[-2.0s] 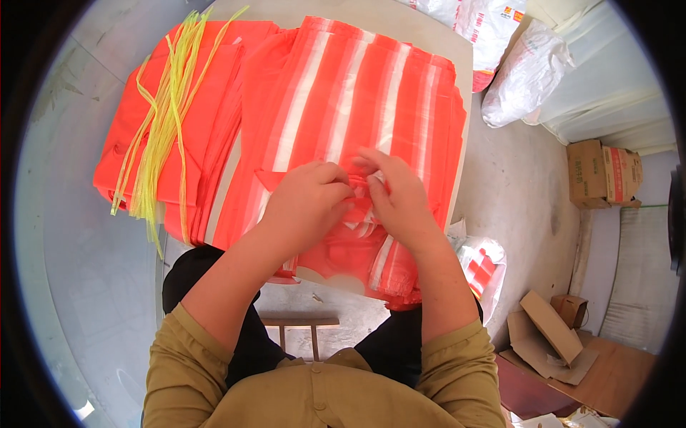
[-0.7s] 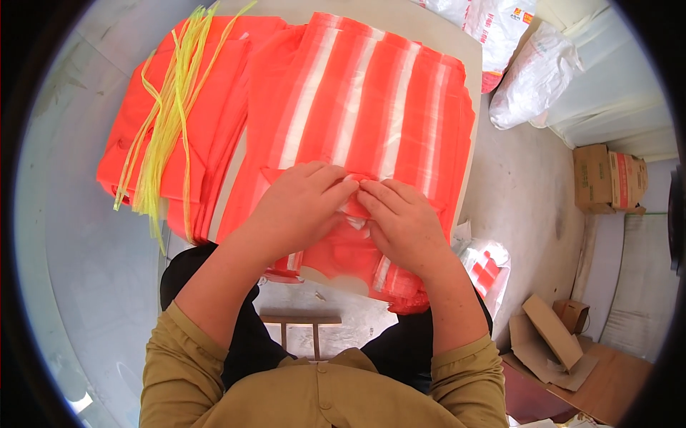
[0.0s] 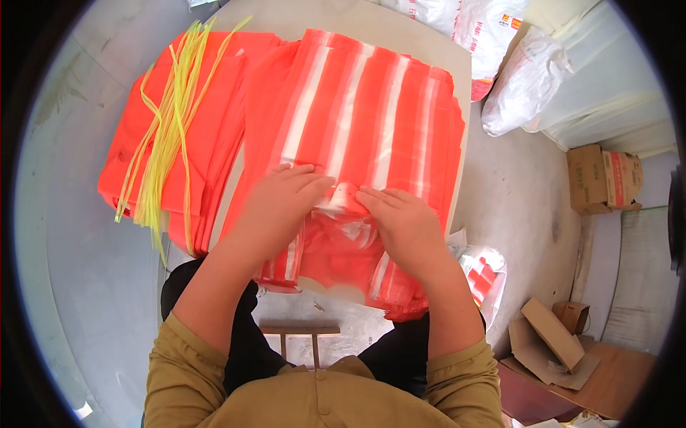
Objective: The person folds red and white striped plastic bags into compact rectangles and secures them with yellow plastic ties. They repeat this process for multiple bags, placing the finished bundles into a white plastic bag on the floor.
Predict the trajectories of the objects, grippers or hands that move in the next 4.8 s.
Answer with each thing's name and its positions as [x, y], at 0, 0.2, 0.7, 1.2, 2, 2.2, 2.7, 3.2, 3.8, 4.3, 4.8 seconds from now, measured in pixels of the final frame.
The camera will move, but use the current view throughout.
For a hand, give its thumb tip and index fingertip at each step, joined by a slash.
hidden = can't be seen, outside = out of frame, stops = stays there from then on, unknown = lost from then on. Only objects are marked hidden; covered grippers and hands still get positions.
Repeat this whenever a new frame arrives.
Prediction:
red and white striped plastic bag bundle: [356, 131] [355, 137] [349, 161] [351, 167] [360, 179] [356, 177] [362, 180] [361, 176] [358, 175] [354, 171] [348, 172]
left hand: [309, 200]/[328, 180] [284, 209]/[298, 188] [293, 227]/[296, 197] [324, 242]/[321, 235] [325, 236]/[315, 226] [324, 230]/[312, 219] [329, 207]/[316, 202] [335, 198]/[321, 194] [331, 192]/[322, 187] [313, 233]/[332, 200] [275, 212]/[301, 192]
right hand: [380, 215]/[362, 193] [390, 221]/[373, 203] [391, 232]/[378, 223] [384, 237]/[362, 222] [419, 260]/[397, 218] [413, 261]/[405, 236] [414, 238]/[414, 238] [419, 232]/[418, 228] [375, 242]/[359, 222] [384, 234]/[367, 207] [413, 226]/[396, 198]

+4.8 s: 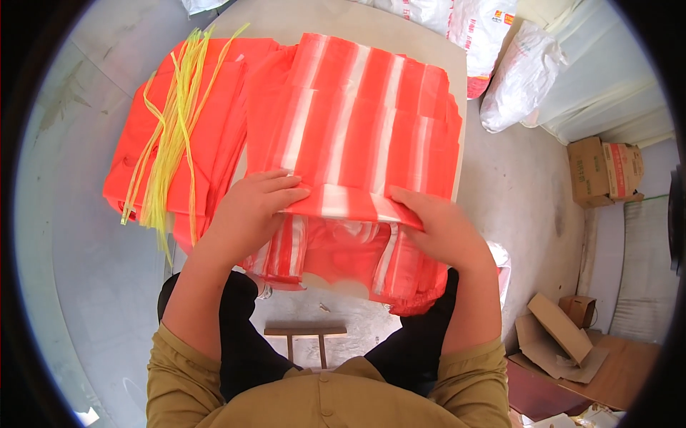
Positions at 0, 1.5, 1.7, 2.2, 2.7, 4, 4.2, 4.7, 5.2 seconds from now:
red and white striped plastic bag bundle: [348, 169] [355, 187] [357, 187] [357, 189] [360, 189] [354, 181] [350, 182] [351, 180] [373, 171]
left hand: [278, 210]/[303, 190] [275, 163]/[266, 161] [277, 161]/[266, 160] [276, 163]/[261, 162] [320, 218]/[343, 186] [309, 192]/[325, 162] [313, 200]/[338, 173] [320, 192]/[340, 166] [301, 191]/[313, 166]
right hand: [414, 221]/[397, 193] [440, 183]/[442, 171] [439, 183]/[442, 172] [436, 183]/[436, 182] [398, 221]/[388, 189] [384, 203]/[377, 169] [373, 210]/[359, 172] [368, 197]/[357, 169] [456, 179]/[458, 155]

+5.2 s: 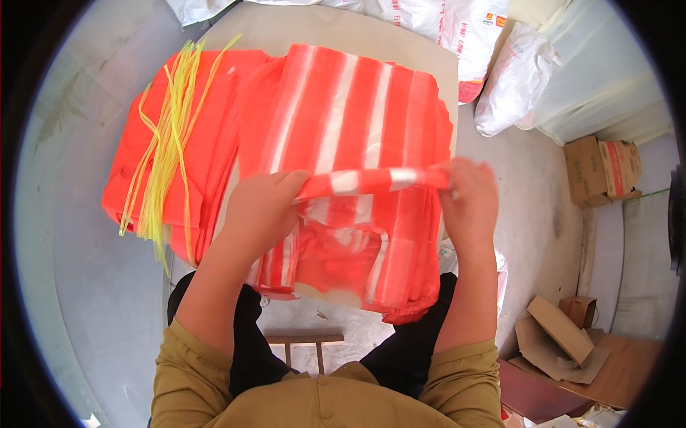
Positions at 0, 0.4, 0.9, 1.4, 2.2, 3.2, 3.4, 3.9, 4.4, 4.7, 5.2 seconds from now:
red and white striped plastic bag bundle: [359, 182] [367, 191] [364, 192] [367, 197] [370, 190] [367, 186] [366, 187] [360, 190] stops
left hand: [290, 204]/[301, 179] [326, 252]/[324, 199] [360, 240]/[350, 168] [331, 229]/[361, 188] [330, 231]/[362, 200] [332, 231]/[361, 201] [332, 232]/[360, 203] [344, 258]/[362, 213] [328, 292]/[360, 241] [318, 281]/[350, 245] [313, 268]/[344, 242]
right hand: [444, 187]/[444, 163] [395, 178]/[412, 148] [387, 177]/[405, 150] [403, 163]/[397, 144] [424, 147]/[411, 130] [388, 176]/[381, 147] [383, 177]/[379, 147] [380, 176]/[382, 148] [377, 173]/[382, 144] stops

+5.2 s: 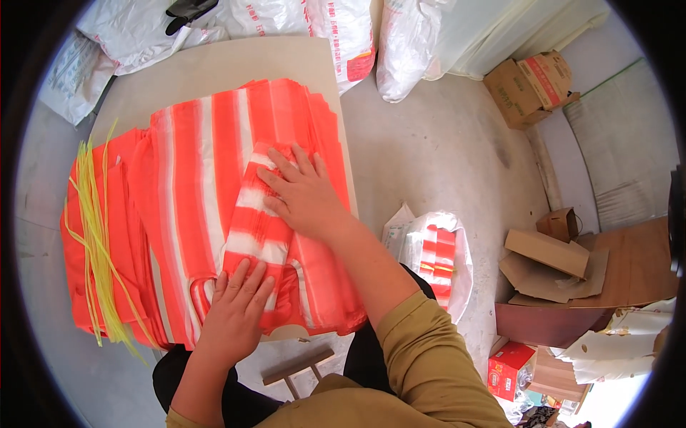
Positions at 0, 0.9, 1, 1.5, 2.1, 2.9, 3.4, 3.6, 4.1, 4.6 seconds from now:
red and white striped plastic bag bundle: [260, 225] [279, 220] [280, 219] [280, 221] [305, 223] [278, 240] [283, 238] [284, 237] [282, 230] [282, 228]
yellow plastic tie: hidden hidden hidden hidden [112, 262] [226, 216] [230, 207] [240, 222] [319, 213] [321, 207]
left hand: [251, 315]/[266, 280] [322, 307]/[340, 274] [327, 308]/[346, 280] [315, 291]/[304, 281] [133, 263]/[119, 259] [257, 233]/[280, 218] [279, 236]/[279, 219] [278, 233]/[268, 219] [273, 238]/[243, 203] [240, 224]/[237, 195]
right hand: [268, 200]/[263, 171] [281, 231]/[303, 164] [281, 232]/[302, 166] [289, 225]/[301, 162] [303, 214]/[320, 160] [289, 223]/[305, 161] [310, 219]/[308, 178] [328, 215]/[320, 198] [361, 213]/[364, 215] [364, 206]/[366, 206]

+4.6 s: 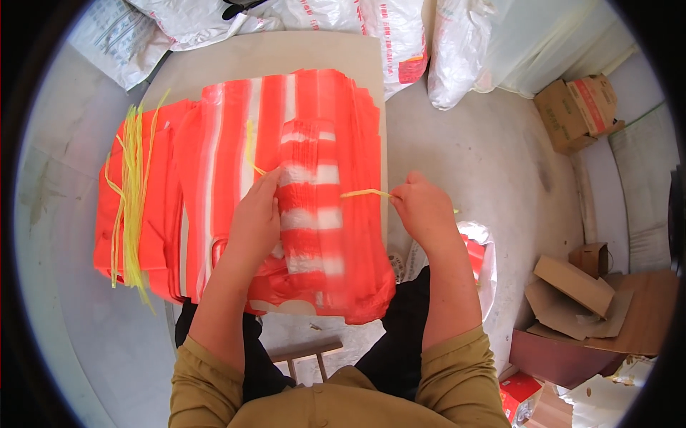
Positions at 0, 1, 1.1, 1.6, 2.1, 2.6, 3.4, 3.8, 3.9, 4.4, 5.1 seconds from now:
red and white striped plastic bag bundle: [311, 203] [312, 210] [312, 210] [312, 210] [312, 210] [312, 210] [327, 210] [326, 212] [327, 211] [324, 210] [314, 217]
yellow plastic tie: [354, 194] [348, 203] [345, 192] [297, 197] [292, 199] [301, 205] [319, 201] [325, 199] [327, 200] [323, 199] [308, 209]
left hand: [274, 196]/[275, 170] [278, 215]/[288, 210] [282, 220]/[292, 213] [302, 207]/[310, 202] [300, 212]/[301, 206] [292, 204]/[298, 198] [292, 216]/[286, 222] [282, 204]/[270, 215] [284, 204]/[270, 217] [287, 208]/[276, 221] [310, 219]/[305, 211]
right hand: [395, 199]/[398, 199] [371, 208]/[366, 212] [351, 195]/[338, 195] [318, 205]/[312, 199] [313, 217]/[304, 199] [313, 209]/[314, 202] [344, 189]/[345, 190] [355, 195]/[366, 203] [355, 191]/[365, 199] [354, 185]/[359, 193] [311, 208]/[319, 211]

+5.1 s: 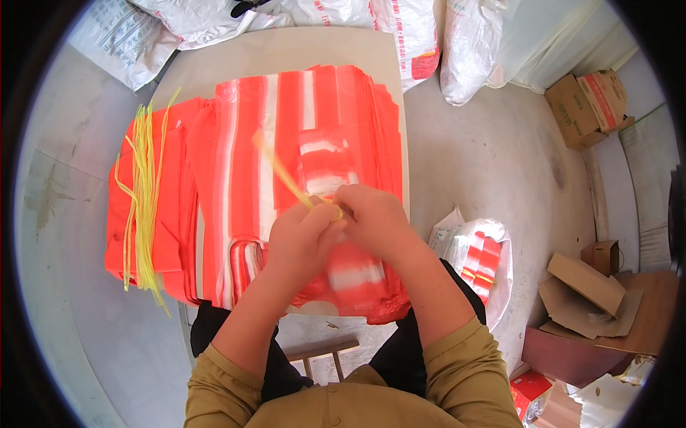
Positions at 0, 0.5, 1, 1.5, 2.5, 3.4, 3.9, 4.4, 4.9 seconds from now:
red and white striped plastic bag bundle: [339, 217] [337, 221] [334, 219] [335, 221] [337, 222] [312, 227] [322, 225] [336, 222] [359, 229]
yellow plastic tie: [332, 209] [339, 203] [328, 191] [332, 206] [334, 212] [311, 220] [314, 219] [332, 218] [360, 223]
left hand: [336, 219]/[331, 212] [326, 212]/[329, 198] [324, 209]/[321, 209] [325, 212]/[321, 209] [303, 203]/[297, 193] [303, 234]/[305, 216] [319, 234]/[314, 213] [345, 255]/[342, 226] [352, 273]/[349, 238]
right hand: [335, 208]/[343, 210] [334, 209]/[334, 208] [337, 210]/[327, 196] [337, 209]/[331, 199] [358, 220]/[357, 206] [338, 199]/[340, 178] [334, 214]/[349, 174] [353, 200]/[370, 167] [374, 186]/[378, 157]

